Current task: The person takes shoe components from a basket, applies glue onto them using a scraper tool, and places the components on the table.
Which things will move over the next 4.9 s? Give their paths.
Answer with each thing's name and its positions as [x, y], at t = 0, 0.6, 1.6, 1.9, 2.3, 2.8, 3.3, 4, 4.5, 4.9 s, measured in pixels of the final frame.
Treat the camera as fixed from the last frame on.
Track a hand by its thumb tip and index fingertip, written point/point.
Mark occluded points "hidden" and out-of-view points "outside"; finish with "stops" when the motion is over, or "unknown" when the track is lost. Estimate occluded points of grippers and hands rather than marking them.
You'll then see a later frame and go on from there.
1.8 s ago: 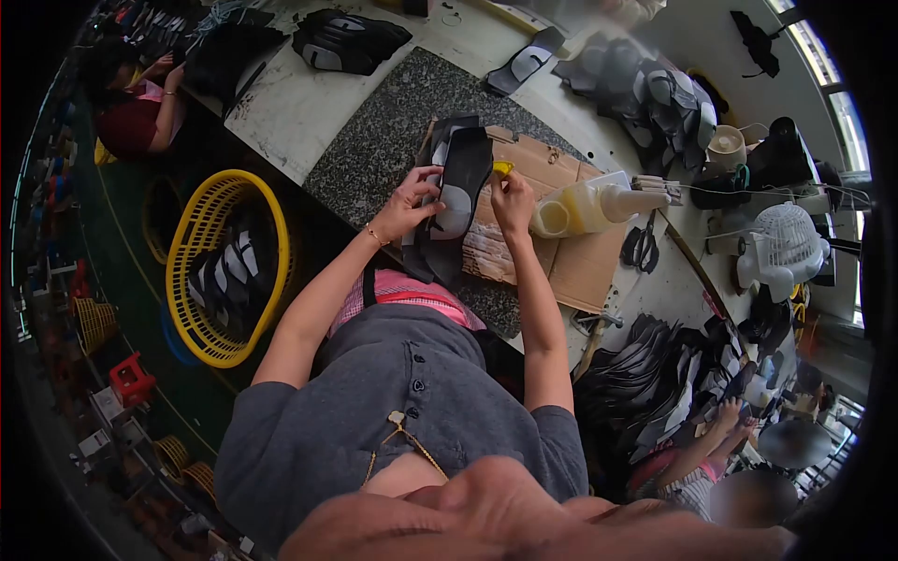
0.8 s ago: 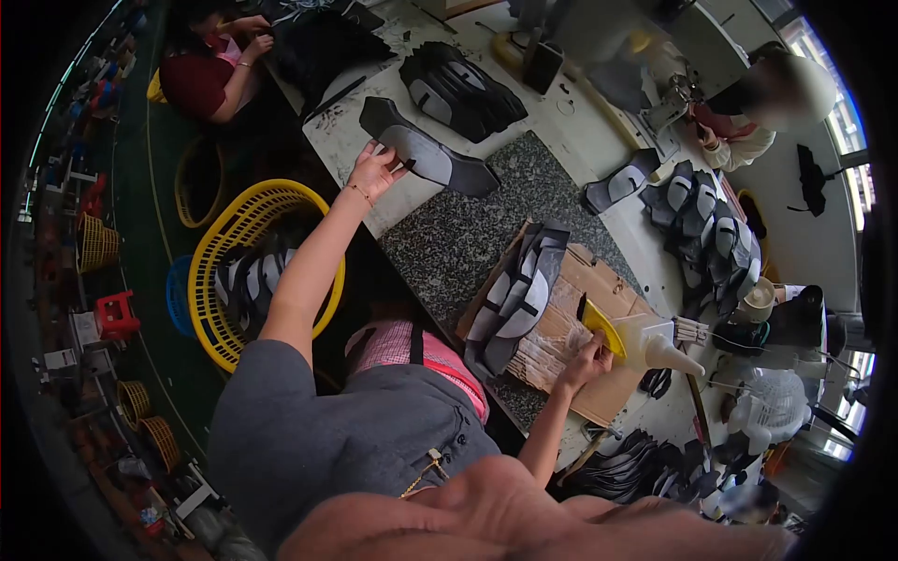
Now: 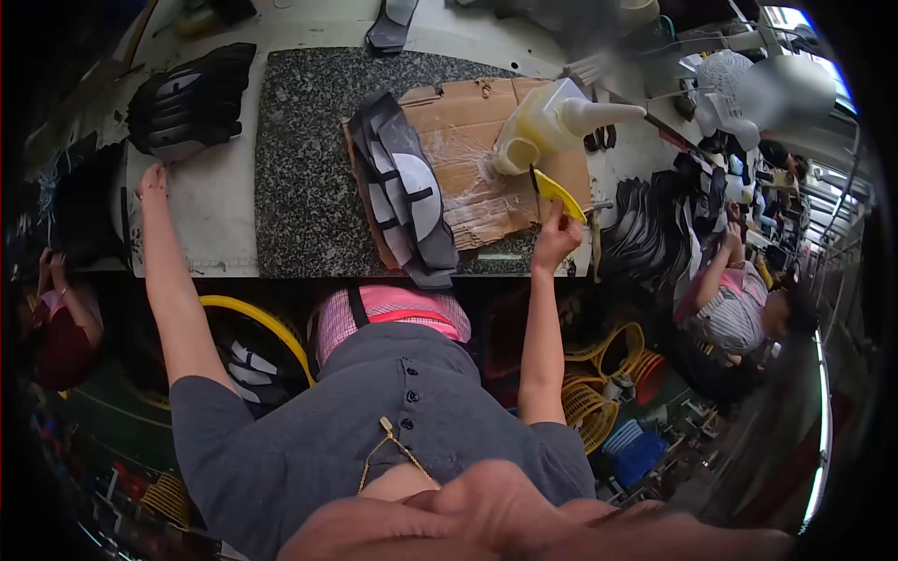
yellow glue scraper: [558, 195] [447, 154] [455, 201] [551, 174] [482, 200] [483, 229] [457, 211] [477, 159] [432, 177] [423, 175]
black and grey shoe component: [418, 194] [419, 195] [417, 197] [418, 197] [412, 196] [411, 197] [413, 195] [416, 193] [408, 231] [277, 250]
left hand: [157, 160]/[155, 164] [417, 200]/[382, 175] [398, 205]/[383, 186] [389, 182]/[384, 181] [395, 179]/[376, 173] [393, 179]/[376, 174] [391, 178]/[378, 173] [404, 178]/[384, 176] [392, 229]/[388, 212] [255, 256]/[256, 243]
right hand: [556, 199]/[556, 200] [462, 152]/[461, 149] [469, 207]/[466, 200] [547, 184]/[547, 178] [489, 202]/[486, 198] [487, 228]/[483, 222] [467, 213]/[466, 207] [484, 165]/[485, 164] [447, 176]/[450, 175] [435, 177]/[435, 173]

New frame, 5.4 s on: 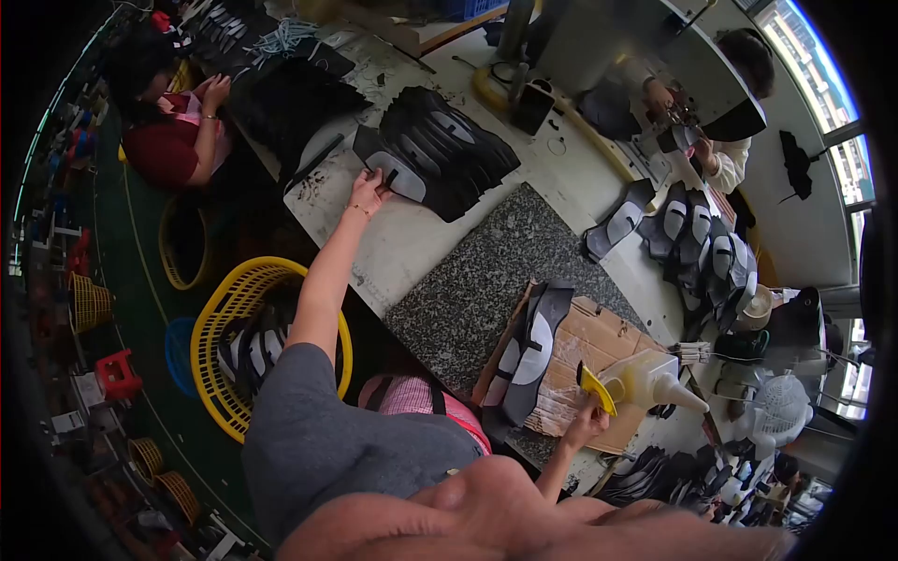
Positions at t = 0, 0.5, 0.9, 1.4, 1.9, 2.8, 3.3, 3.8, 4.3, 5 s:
yellow glue scraper: [596, 388] [621, 415] [597, 385] [576, 339] [562, 372] [543, 413] [589, 422] [561, 381] [551, 418] [572, 346]
left hand: [380, 169]/[375, 170] [383, 162]/[375, 153] [527, 334]/[521, 312] [525, 350]/[519, 327] [525, 337]/[519, 328] [529, 345]/[527, 333] [529, 343]/[527, 332] [521, 334]/[519, 325] [522, 335]/[520, 327] [530, 321]/[527, 327]
right hand: [596, 395]/[595, 391] [622, 420]/[621, 422] [599, 390]/[594, 391] [582, 341]/[580, 337] [564, 385]/[565, 381] [547, 415]/[549, 410] [592, 429]/[594, 424] [573, 386]/[572, 383] [555, 420]/[556, 414] [573, 350]/[576, 351]

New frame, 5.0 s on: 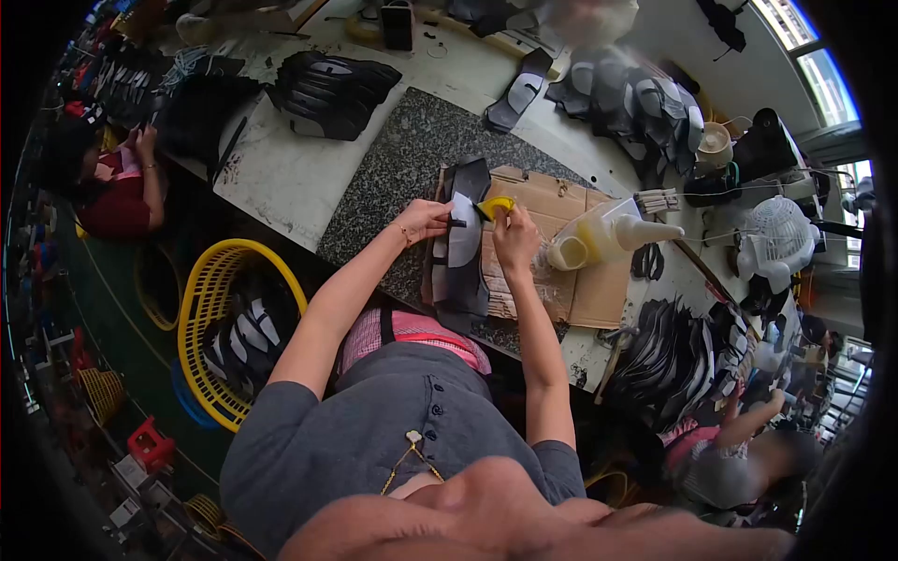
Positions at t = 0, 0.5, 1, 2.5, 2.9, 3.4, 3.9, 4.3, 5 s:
yellow glue scraper: [495, 208] [496, 220] [499, 205] [588, 265] [493, 187] [487, 186] [499, 277] [503, 315] [494, 216]
black and grey shoe component: [463, 231] [453, 236] [440, 256] [301, 129] stops
black and grey shoe component: hidden hidden [463, 229] [463, 229] [472, 238] stops
left hand: [449, 203]/[452, 212] [445, 228]/[441, 228] [431, 259]/[429, 234] [290, 144]/[278, 136] [458, 239]/[444, 225] [452, 239]/[439, 224] [448, 240]/[441, 224] [450, 238]/[442, 224] [451, 220]/[447, 227]
right hand: [497, 211]/[503, 213] [501, 222]/[505, 222] [498, 210]/[502, 210] [589, 272]/[590, 276] [500, 193]/[502, 192] [496, 191]/[496, 188] [507, 279]/[509, 276] [515, 323]/[510, 311] [500, 220]/[500, 220]

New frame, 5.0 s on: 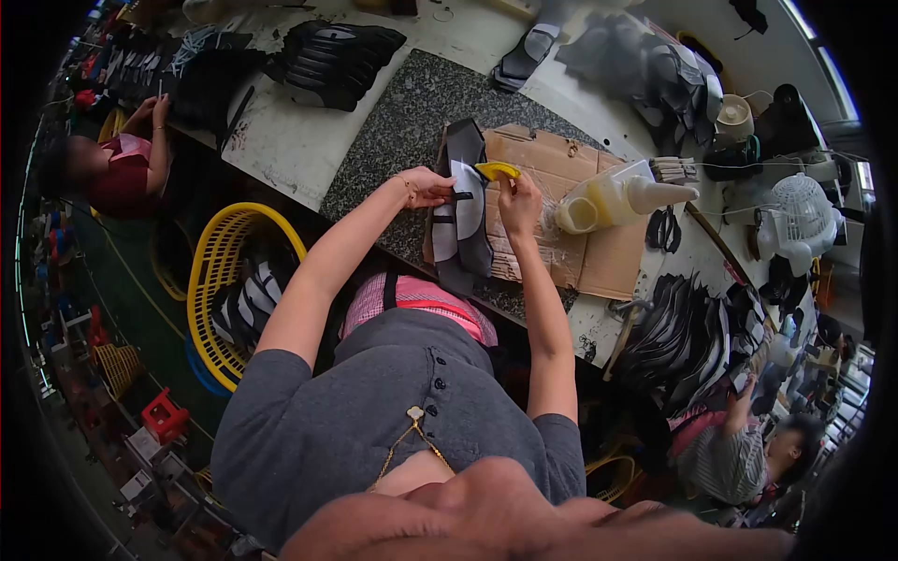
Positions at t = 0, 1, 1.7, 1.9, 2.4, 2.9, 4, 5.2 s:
yellow glue scraper: [497, 171] [524, 162] [520, 196] [536, 211] [588, 221] [481, 151] [486, 269] [459, 230]
black and grey shoe component: [467, 198] [394, 192] [283, 103] [295, 98] [303, 102] stops
black and grey shoe component: hidden [374, 165] [374, 165] [374, 165] [374, 165] [440, 203] [450, 223] [445, 220]
left hand: [454, 177]/[450, 185] [398, 201]/[401, 199] [285, 112]/[284, 110] [295, 105]/[293, 106] [286, 113]/[281, 113] [444, 216]/[442, 212] [439, 215]/[437, 203] [413, 183]/[438, 205]
right hand: [502, 175]/[503, 176] [516, 169]/[521, 172] [522, 200]/[522, 200] [536, 218]/[537, 215] [596, 233]/[598, 236] [487, 161]/[487, 159] [500, 280]/[493, 269] [470, 237]/[460, 228]

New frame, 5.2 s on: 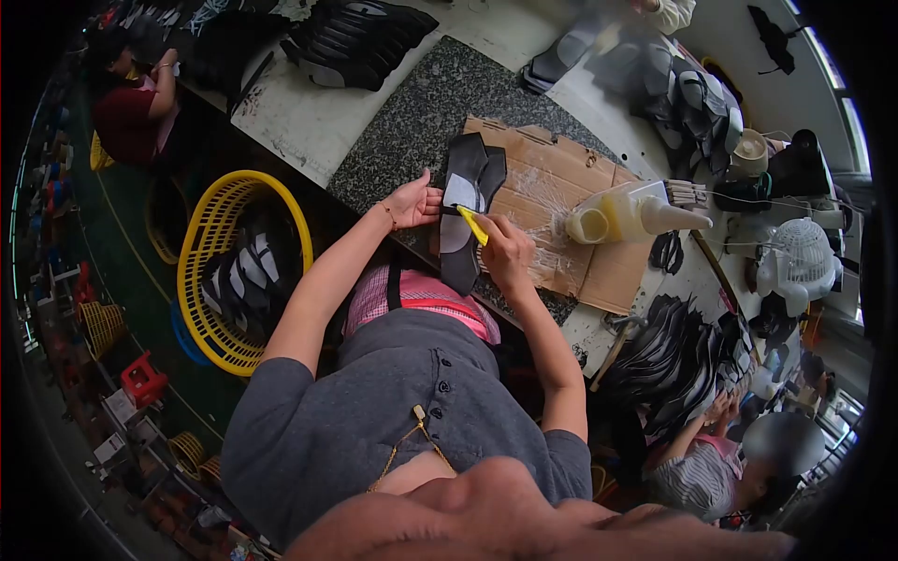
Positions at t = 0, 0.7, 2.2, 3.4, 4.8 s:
yellow glue scraper: [473, 226] [500, 191] [605, 237] [497, 139] [478, 188]
black and grey shoe component: [459, 213] [454, 210] [316, 81] stops
black and grey shoe component: [492, 171] [492, 171] [475, 215] [469, 181] [470, 183]
left hand: [428, 171]/[450, 197] [436, 210]/[444, 209] [472, 206]/[476, 201] [455, 180]/[460, 172] [438, 151]/[453, 163]
right hand: [483, 235]/[475, 225] [507, 194]/[509, 195] [606, 246]/[607, 250] [505, 149]/[507, 148] [484, 190]/[486, 186]

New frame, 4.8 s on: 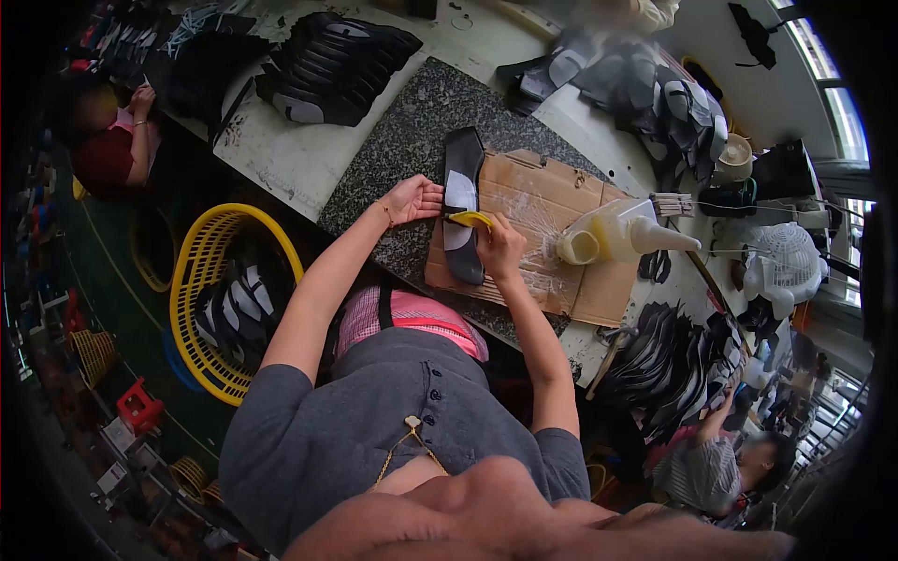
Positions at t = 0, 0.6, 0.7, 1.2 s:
yellow glue scraper: [471, 220] [503, 212] [505, 212] [526, 224]
black and grey shoe component: [460, 209] [427, 203] [353, 173] [305, 112]
left hand: [427, 180]/[443, 191] [401, 194]/[406, 193] [330, 173]/[335, 167] [286, 113]/[281, 113]
right hand: [477, 222]/[479, 218] [509, 215]/[514, 218] [509, 214]/[515, 217] [529, 226]/[535, 232]

